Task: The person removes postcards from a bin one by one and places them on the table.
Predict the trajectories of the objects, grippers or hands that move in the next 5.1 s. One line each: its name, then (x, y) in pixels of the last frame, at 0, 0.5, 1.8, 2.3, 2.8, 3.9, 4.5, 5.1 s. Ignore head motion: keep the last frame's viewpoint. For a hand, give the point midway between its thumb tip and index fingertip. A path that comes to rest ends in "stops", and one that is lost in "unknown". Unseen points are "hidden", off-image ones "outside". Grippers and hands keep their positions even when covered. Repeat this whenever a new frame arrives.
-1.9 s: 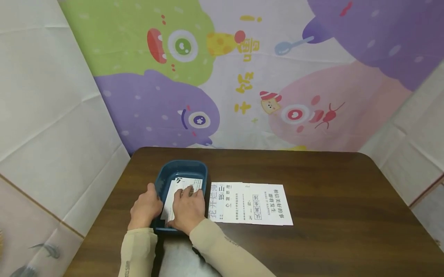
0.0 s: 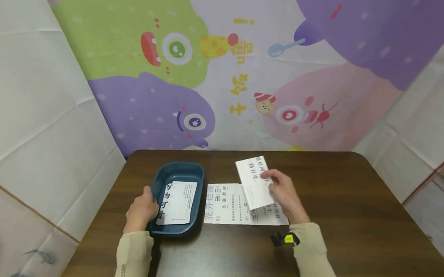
white postcard with two lines of black text: (255, 182) (288, 195) (279, 204) stops
right hand: (261, 180) (291, 189) (282, 199) (281, 201) (280, 201) (272, 196) (170, 207) (170, 209)

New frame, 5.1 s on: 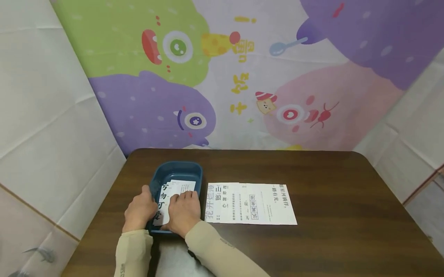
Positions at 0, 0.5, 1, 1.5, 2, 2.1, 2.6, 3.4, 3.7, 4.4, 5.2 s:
white postcard with bold black calligraphy: (171, 202) (172, 199) (178, 193) (195, 195) (284, 192) (299, 193) (290, 196) (284, 204) stops
right hand: (170, 208) (165, 206) (175, 189) (202, 184) (284, 178) (296, 179) (291, 185) (287, 195) (288, 197) stops

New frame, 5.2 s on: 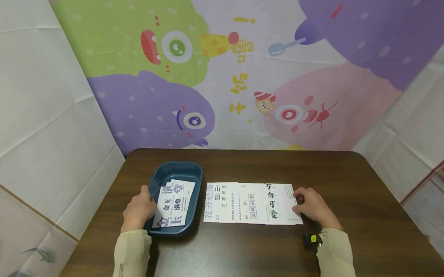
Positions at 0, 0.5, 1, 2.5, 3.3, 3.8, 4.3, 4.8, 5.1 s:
right hand: (288, 199) (288, 200) (275, 195) (261, 195) (261, 195) (215, 198) (167, 203) (170, 202) (170, 199)

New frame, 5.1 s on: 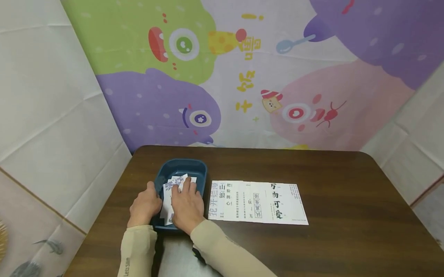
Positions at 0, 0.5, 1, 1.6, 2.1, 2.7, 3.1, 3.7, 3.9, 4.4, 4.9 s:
postcard with large purple corner characters: (176, 200) (173, 197) (204, 189) (302, 193) (300, 203) stops
right hand: (176, 196) (180, 189) (215, 182) (307, 184) (303, 195) (304, 198) (308, 197) (303, 199) stops

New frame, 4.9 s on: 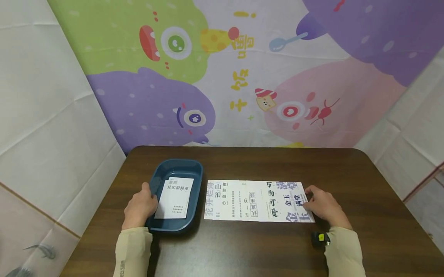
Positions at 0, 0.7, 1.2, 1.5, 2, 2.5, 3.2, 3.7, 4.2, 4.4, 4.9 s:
white postcard with purple and black heading: (174, 198) (174, 198) (174, 198) (174, 198) (175, 198) (173, 198) (174, 194) (168, 188) (168, 188) (169, 192) (194, 190)
right hand: (299, 197) (300, 194) (212, 192) (166, 205) (171, 199) (172, 200) (169, 204) (169, 197) (169, 191) (173, 188) (206, 182)

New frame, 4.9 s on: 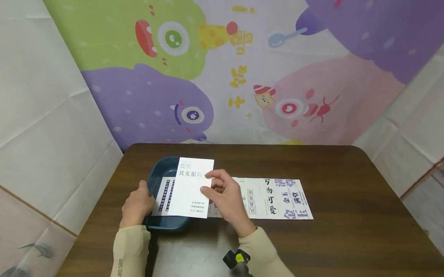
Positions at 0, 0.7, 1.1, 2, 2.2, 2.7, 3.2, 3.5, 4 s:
white postcard with purple and black heading: (191, 188) (305, 189) (301, 197) stops
right hand: (204, 180) (307, 180) (303, 188) (300, 193) stops

